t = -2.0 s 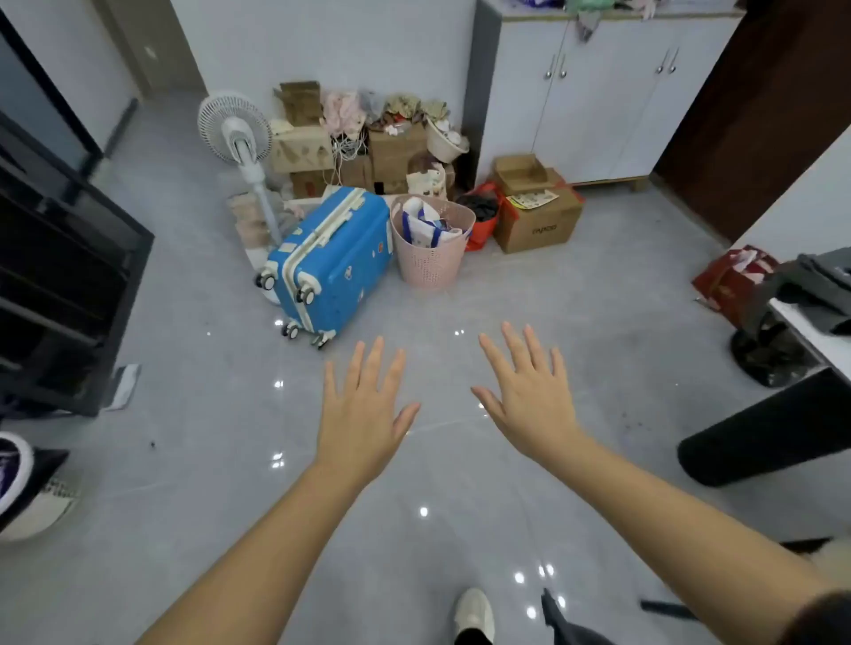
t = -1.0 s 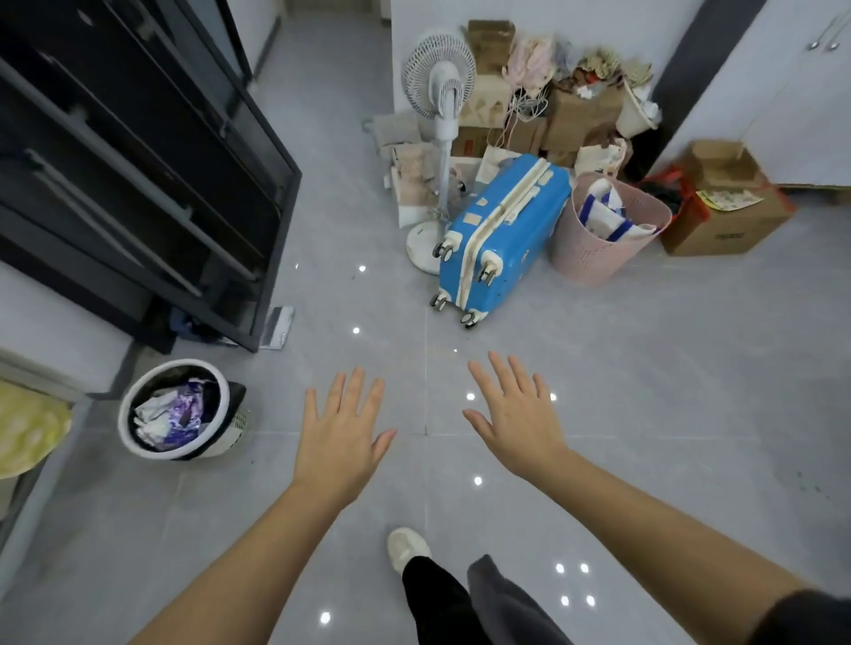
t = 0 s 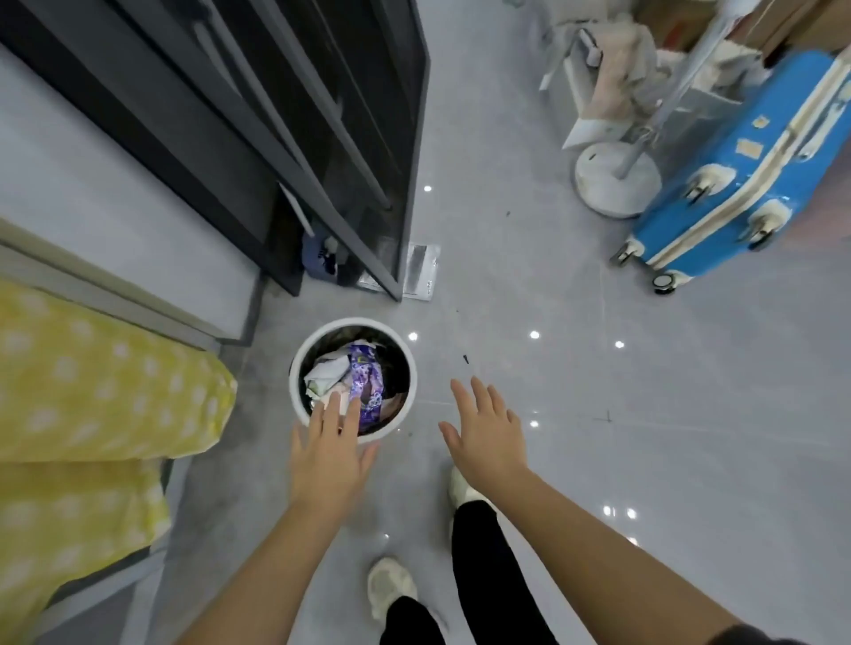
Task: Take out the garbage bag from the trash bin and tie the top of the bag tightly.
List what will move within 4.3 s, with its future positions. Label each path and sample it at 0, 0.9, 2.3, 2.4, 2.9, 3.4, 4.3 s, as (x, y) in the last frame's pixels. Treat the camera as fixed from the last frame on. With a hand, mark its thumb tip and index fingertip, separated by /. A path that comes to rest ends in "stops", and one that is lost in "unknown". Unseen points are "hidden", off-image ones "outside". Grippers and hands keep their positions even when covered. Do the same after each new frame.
white plastic bin rim ring: (352, 380) (352, 382) (419, 361) (442, 366) (461, 394) stops
left hand: (371, 452)/(351, 410) (301, 405)/(296, 390) (375, 372)/(373, 356) (399, 372)/(396, 363) (420, 394)/(416, 389) (420, 392)/(422, 387) (389, 417)/(392, 411)
right hand: (444, 418)/(457, 377) (409, 374)/(408, 361) (466, 360)/(470, 355) (487, 368)/(493, 365) (501, 402)/(504, 398) (494, 394)/(507, 383) (395, 388)/(388, 394)

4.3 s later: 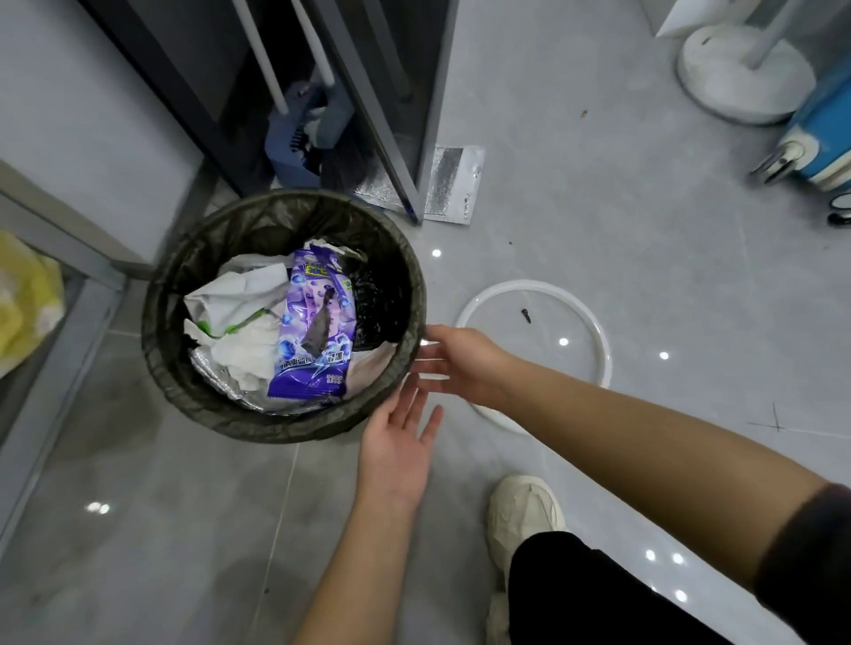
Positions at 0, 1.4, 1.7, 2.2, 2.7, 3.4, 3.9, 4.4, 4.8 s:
black garbage bag: (285, 317) (270, 364) (275, 363) (276, 355) (304, 323) (307, 311) (307, 308) (295, 304) (283, 323)
left hand: (402, 392)/(410, 378) (208, 472)/(217, 476) (153, 455)/(146, 466) (96, 406)/(87, 388) (148, 305)/(140, 313) (87, 290)/(115, 283) (82, 229)/(112, 266) (60, 267)/(95, 237) (137, 355)/(96, 354)
right hand: (416, 333)/(401, 345) (393, 381)/(391, 376) (418, 322)/(418, 321) (456, 284)/(441, 274) (350, 203)/(367, 211) (418, 185)/(396, 177) (388, 146)/(395, 190) (402, 186)/(378, 195) (404, 306)/(432, 285)

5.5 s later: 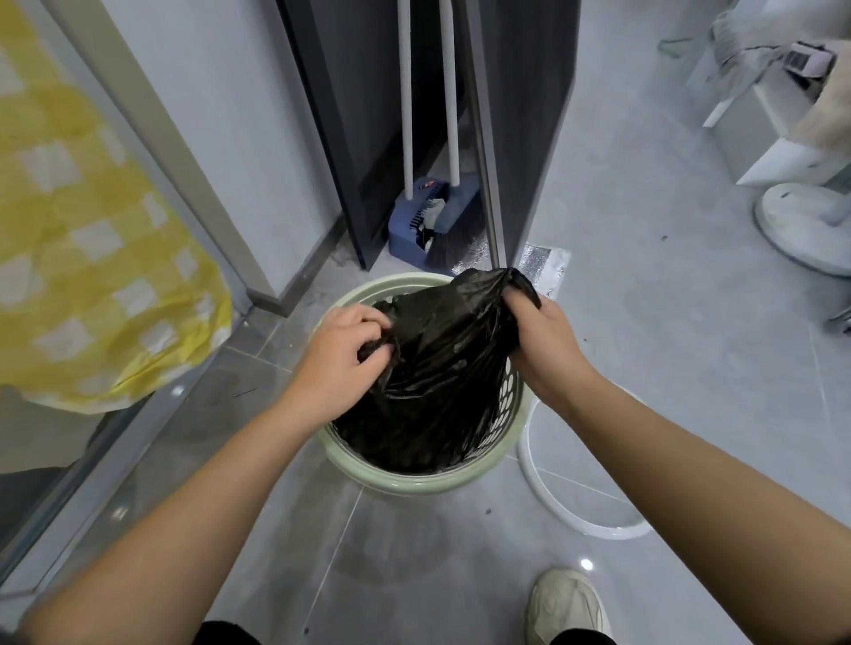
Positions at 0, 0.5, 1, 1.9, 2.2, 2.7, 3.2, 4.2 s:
black garbage bag: (428, 372) (419, 389) (411, 398) (403, 397) (388, 369) (484, 332) (635, 447) (698, 500)
left hand: (388, 343)/(378, 361) (375, 321)/(385, 335) (390, 309)/(397, 307) (323, 373)/(313, 369) (294, 372)/(286, 374) (290, 367)/(276, 360) (482, 377)/(482, 348) (536, 439)/(518, 424)
right hand: (494, 286)/(473, 294) (435, 358)/(419, 317) (350, 388)/(359, 314) (377, 314)/(407, 348) (379, 264)/(404, 312) (476, 76)/(513, 171) (659, 299)/(708, 362) (704, 416)/(722, 461)

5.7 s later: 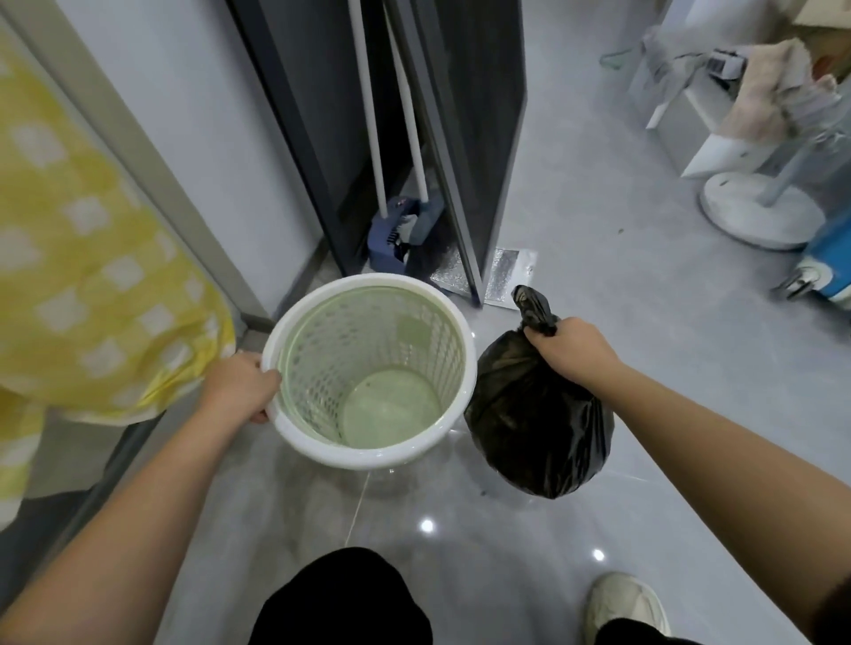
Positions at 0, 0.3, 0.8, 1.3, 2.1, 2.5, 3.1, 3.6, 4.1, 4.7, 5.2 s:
black garbage bag: (539, 410) (538, 421) (535, 422) (569, 426) (579, 467) (584, 469) (595, 471) (596, 468) (590, 456) (582, 479) (593, 482)
left hand: (272, 373)/(276, 378) (274, 355)/(277, 387) (317, 323)/(288, 312) (478, 347)/(470, 303) (559, 401)/(573, 405) (598, 416)/(600, 400) (639, 427)/(632, 429) (606, 410)/(612, 409) (606, 413)/(615, 407) (572, 397)/(582, 394) (573, 410)/(550, 424)
right hand: (525, 324)/(541, 347) (518, 337)/(534, 360) (525, 344)/(540, 368) (568, 351)/(567, 365) (615, 407)/(602, 403) (613, 398)/(609, 412) (634, 383)/(619, 398) (627, 415)/(611, 411) (597, 401)/(580, 395) (575, 414)/(568, 431) (575, 426)/(567, 420)

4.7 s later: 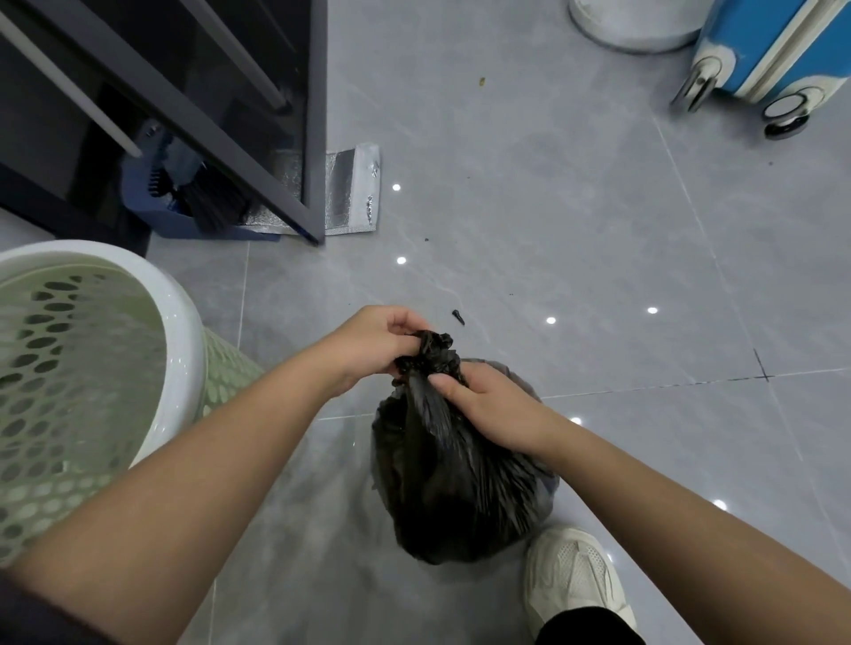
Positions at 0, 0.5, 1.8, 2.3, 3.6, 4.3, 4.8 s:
black garbage bag: (459, 459) (473, 458) (447, 484) (462, 488) (424, 424) (452, 468) (404, 407)
left hand: (425, 344)/(437, 335) (429, 362)/(405, 392) (415, 356)/(419, 362) (390, 431)/(449, 367) (394, 359)/(383, 400) (393, 358)/(371, 397) (385, 345)/(354, 387)
right hand: (427, 371)/(432, 393) (426, 393)/(425, 380) (406, 409)/(409, 449) (402, 417)/(417, 450) (414, 391)/(437, 378) (399, 396)/(422, 371) (396, 392)/(429, 389)

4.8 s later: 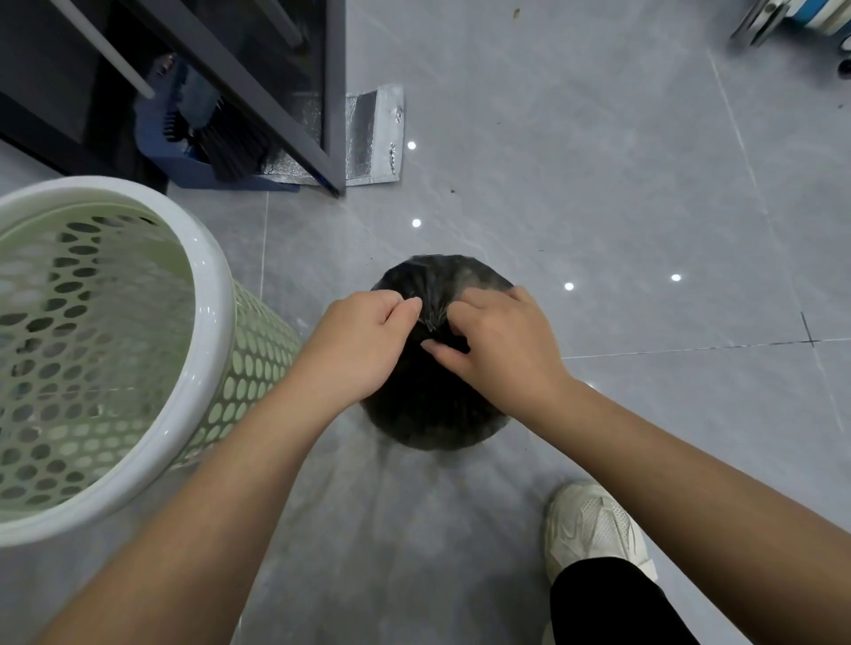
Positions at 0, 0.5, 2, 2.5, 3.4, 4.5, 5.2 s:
black garbage bag: (436, 356) (435, 364) (427, 358) (452, 398) (416, 369) (432, 389) (446, 359)
left hand: (418, 292)/(386, 334) (408, 290)/(377, 332) (409, 293)/(375, 335) (403, 313)/(378, 346) (381, 328)/(380, 339) (380, 316)/(387, 319) (417, 379)/(435, 388)
right hand: (426, 343)/(461, 339) (430, 345)/(456, 337) (429, 335)/(448, 337) (404, 349)/(428, 359) (429, 353)/(449, 347) (418, 337)/(443, 341) (446, 320)/(439, 319)

